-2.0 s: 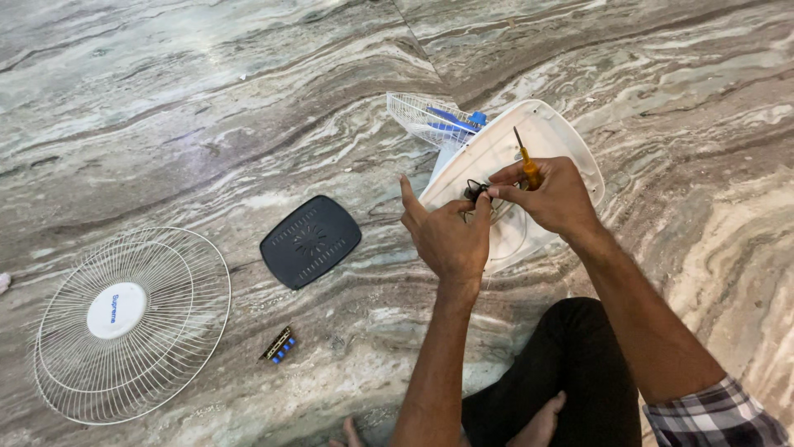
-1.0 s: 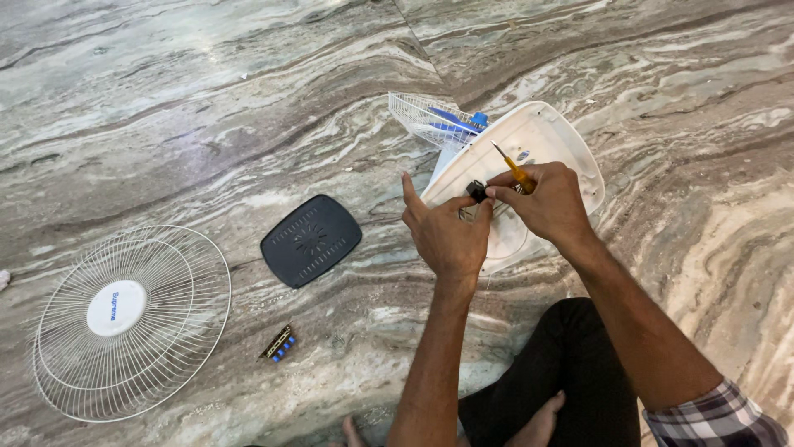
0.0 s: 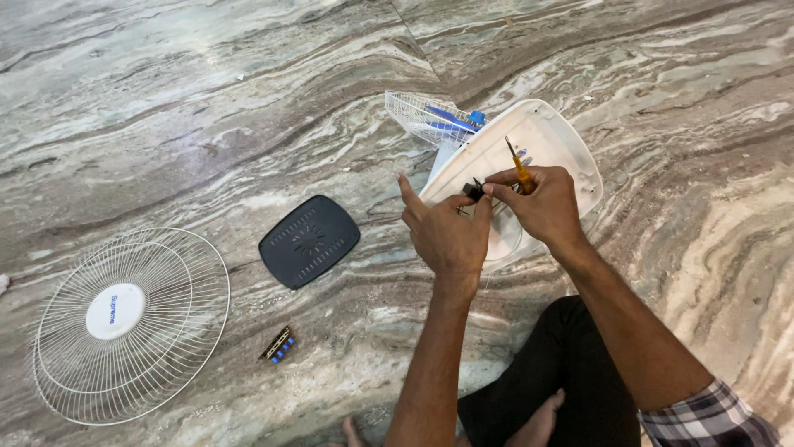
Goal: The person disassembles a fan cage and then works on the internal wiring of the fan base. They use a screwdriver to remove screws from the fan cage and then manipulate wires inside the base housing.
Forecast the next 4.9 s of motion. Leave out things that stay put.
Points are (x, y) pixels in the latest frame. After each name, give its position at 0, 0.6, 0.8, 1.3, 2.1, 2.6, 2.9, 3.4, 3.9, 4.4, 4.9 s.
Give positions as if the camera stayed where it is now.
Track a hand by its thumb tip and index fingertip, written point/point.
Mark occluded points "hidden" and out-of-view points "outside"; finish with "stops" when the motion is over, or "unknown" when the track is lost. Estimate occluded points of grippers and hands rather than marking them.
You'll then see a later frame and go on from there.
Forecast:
yellow-handled screwdriver: (521, 170) (516, 168) (504, 177) (500, 187) (541, 187) (524, 219) (523, 218) (521, 216) (507, 210) (528, 210) (516, 194)
white table fan with blue blades: (505, 173) (503, 169) (504, 170) (507, 174) (512, 176) (512, 177) (514, 177) (516, 180) stops
black wire connector: (473, 191) (473, 193) (476, 191) (479, 197) (488, 195) (487, 195) (487, 195) (490, 199) stops
left hand: (492, 193)/(470, 203) (490, 203)/(473, 210) (488, 207)/(460, 189) (479, 209)/(468, 188) (481, 208)/(474, 189) (480, 207)/(472, 188) (480, 206)/(474, 188) (482, 209)/(477, 193) stops
right hand: (490, 189)/(493, 179) (486, 186)/(491, 180) (485, 186)/(492, 176) (488, 192)/(497, 184) (531, 189)/(535, 172) (512, 220)/(517, 202) (510, 219)/(514, 204) (514, 218)/(519, 207) (504, 213)/(525, 215) (517, 215)/(531, 203) (495, 202)/(509, 198)

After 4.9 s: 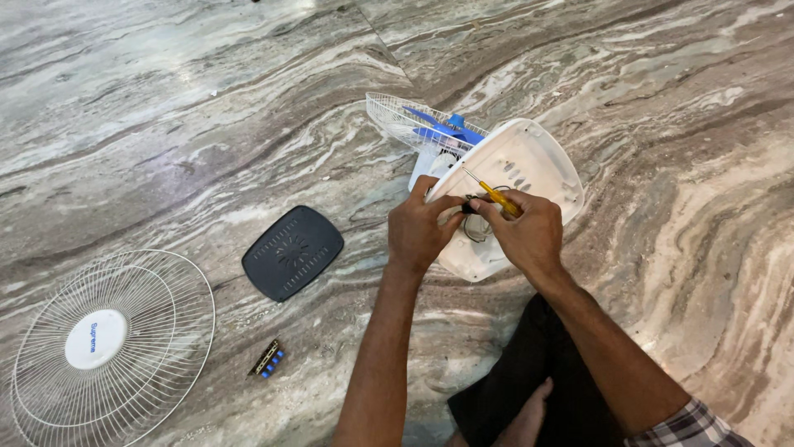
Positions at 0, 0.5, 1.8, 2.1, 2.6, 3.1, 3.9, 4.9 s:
yellow-handled screwdriver: (495, 196) (496, 194) (507, 193) (517, 208) (513, 227) (509, 226) (496, 211) (502, 212)
right hand: (475, 205)/(489, 199) (478, 207)/(487, 202) (484, 206)/(488, 200) (509, 215)/(521, 198) (507, 233)/(518, 220) (501, 234)/(520, 213) (505, 221)/(516, 214) (496, 218)/(515, 209)

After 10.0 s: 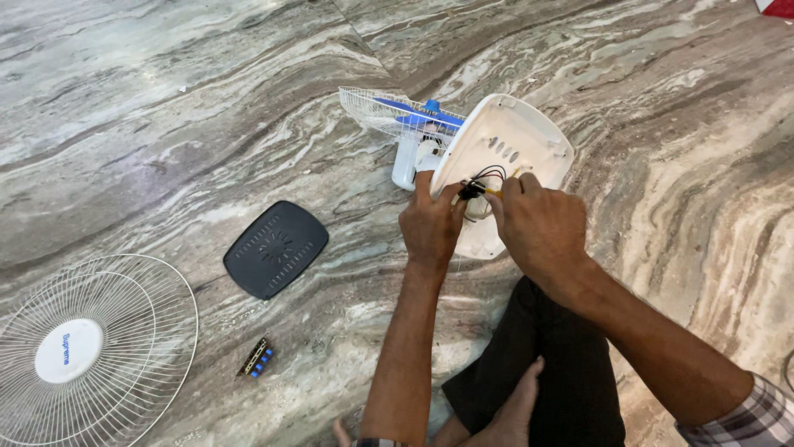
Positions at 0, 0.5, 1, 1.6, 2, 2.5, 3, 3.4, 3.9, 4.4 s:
yellow-handled screwdriver: (491, 194) (490, 196) (492, 196) (491, 199) (501, 198) (483, 182) (477, 183) (500, 166) (480, 308) hidden
white table fan with blue blades: (491, 160) (494, 163) (494, 165) (491, 163) (491, 162) (492, 165) (492, 165) (494, 166) (473, 153) (468, 147)
black wire connector: (471, 190) (474, 191) (473, 195) (470, 192) (469, 192) (467, 196) (467, 197) (468, 196) (452, 181) (444, 174)
left hand: (469, 199)/(459, 185) (470, 200)/(460, 188) (470, 201)/(460, 188) (468, 199)/(457, 186) (466, 201)/(455, 188) (467, 201)/(458, 189) (468, 202)/(459, 191) (470, 204)/(461, 191) (449, 196)/(437, 178) (448, 186)/(430, 172)
right hand: (489, 202)/(513, 200) (486, 204)/(509, 200) (494, 202)/(509, 196) (492, 207)/(509, 194) (488, 201)/(521, 212) (478, 193)/(493, 187) (474, 195)/(487, 186) (474, 196)/(498, 180) (456, 337)/(472, 319) (405, 336)/(408, 318)

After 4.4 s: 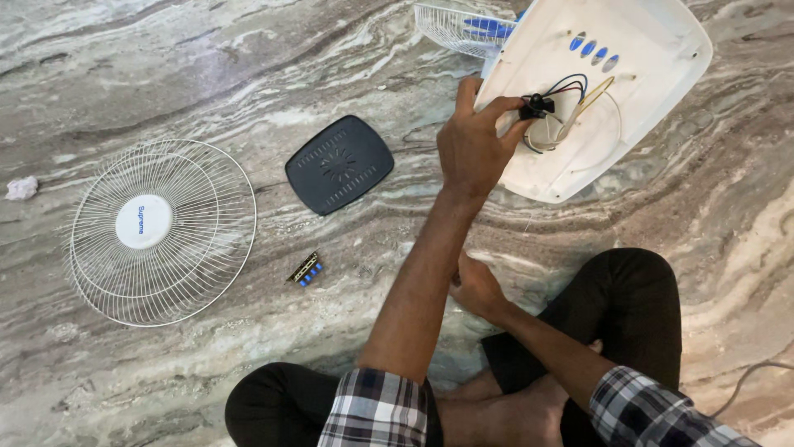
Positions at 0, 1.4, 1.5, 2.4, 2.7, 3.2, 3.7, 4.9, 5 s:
yellow-handled screwdriver: hidden (646, 75) (626, 77) (597, 79) (603, 67) (579, 88) (598, 81) (580, 139) (583, 138)
right hand: (446, 279)/(452, 263) (574, 110)/(614, 98) (564, 108)/(600, 98) (547, 111)/(580, 97) (547, 106)/(584, 92) (543, 113)/(575, 103) (541, 112)/(584, 107) (573, 148)/(596, 141) (574, 146)/(599, 139)

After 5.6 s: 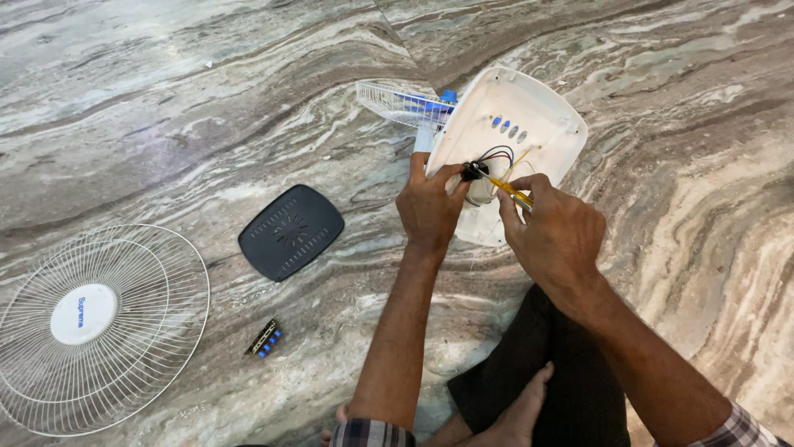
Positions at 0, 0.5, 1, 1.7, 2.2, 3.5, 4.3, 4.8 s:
yellow-handled screwdriver: (509, 189) (507, 186) (503, 180) stops
right hand: (503, 196)/(520, 189) (501, 191)/(519, 181) (498, 196)/(529, 161) (490, 194)/(526, 191) (502, 179)/(507, 169) (516, 191)/(518, 173) (514, 184)/(518, 171) (497, 179)/(536, 193)

